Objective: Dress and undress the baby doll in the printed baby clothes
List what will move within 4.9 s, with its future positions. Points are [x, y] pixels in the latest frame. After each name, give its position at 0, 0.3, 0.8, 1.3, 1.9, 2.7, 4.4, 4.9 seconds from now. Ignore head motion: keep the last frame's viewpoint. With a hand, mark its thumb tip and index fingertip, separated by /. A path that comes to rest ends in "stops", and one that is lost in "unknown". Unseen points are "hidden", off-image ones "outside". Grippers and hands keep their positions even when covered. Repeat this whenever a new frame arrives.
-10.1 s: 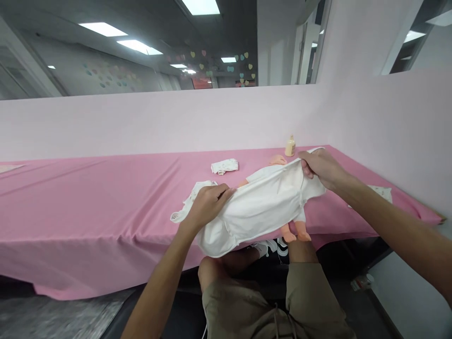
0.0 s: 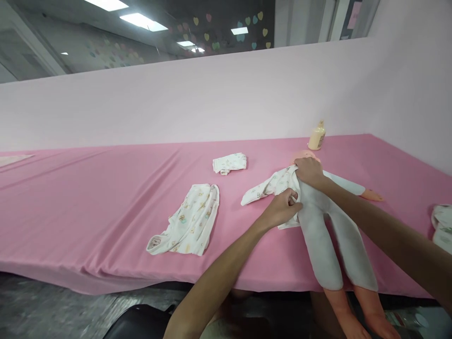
baby doll: [321, 201] [322, 196] [330, 196] [327, 198] [325, 194] [323, 193] [317, 201] [321, 200]
left hand: [303, 206]/[298, 204] [297, 194]/[290, 202] [352, 188]/[356, 181] [344, 180]/[343, 174] [341, 171]/[339, 165] [340, 170]/[339, 166] [349, 181]/[344, 171] [365, 178]/[350, 170]
right hand: [299, 168]/[295, 168] [356, 179]/[352, 184] [372, 191]/[368, 193] [370, 193]/[368, 195] [360, 207]/[359, 206] unknown

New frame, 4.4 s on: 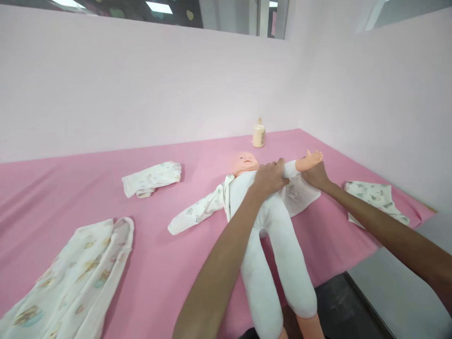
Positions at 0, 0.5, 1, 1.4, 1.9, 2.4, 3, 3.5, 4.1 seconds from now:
left hand: [288, 180]/[283, 171] [300, 176]/[287, 168] [309, 184]/[306, 172] [308, 183]/[299, 179] [302, 180]/[291, 179] [297, 177]/[289, 175] [288, 180]/[283, 178] [238, 212]/[232, 211] [235, 216]/[235, 216]
right hand: [300, 170]/[299, 167] [285, 178]/[286, 179] unknown

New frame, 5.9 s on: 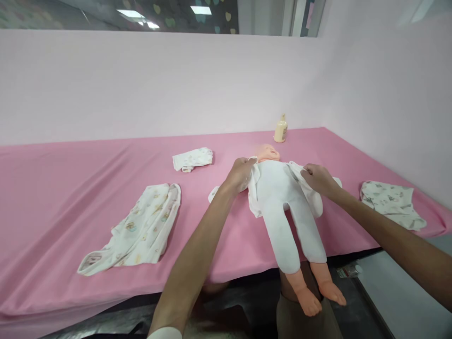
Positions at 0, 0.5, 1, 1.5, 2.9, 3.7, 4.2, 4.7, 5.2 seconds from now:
white printed baby shirt: [254, 186] [263, 180] [274, 191] [271, 190] [266, 193] stops
left hand: [256, 163]/[252, 169] [272, 188]/[271, 178] [270, 168]/[264, 168] [262, 170]/[262, 172] [263, 164]/[261, 168] stops
right hand: [305, 175]/[313, 177] [287, 170]/[288, 168] [276, 167]/[278, 164] [276, 164]/[273, 165] [270, 159]/[268, 163] [267, 163]/[263, 165] [269, 167]/[263, 171] stops

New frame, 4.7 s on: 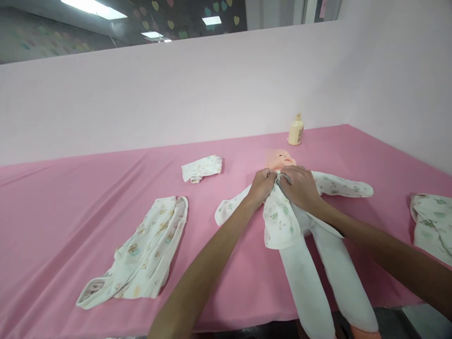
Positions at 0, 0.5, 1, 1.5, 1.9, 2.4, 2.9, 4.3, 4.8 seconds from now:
white printed baby shirt: [282, 211] [282, 211] [283, 199] [277, 188] [277, 183] [279, 184] [281, 182] [290, 182] [290, 184]
left hand: [277, 175]/[274, 181] [277, 174]/[276, 180] [273, 193]/[272, 198] [264, 196]/[271, 187] [267, 187]/[269, 187] [274, 185]/[273, 181] [273, 184]/[271, 179] [282, 187]/[281, 185] [281, 189]/[282, 190]
right hand: [284, 176]/[280, 179] [283, 179]/[280, 183] [298, 185]/[296, 192] [303, 180]/[301, 186] [301, 184]/[298, 188] [303, 187]/[303, 191] [302, 187]/[303, 191] [301, 185]/[294, 187] [298, 187]/[291, 188]

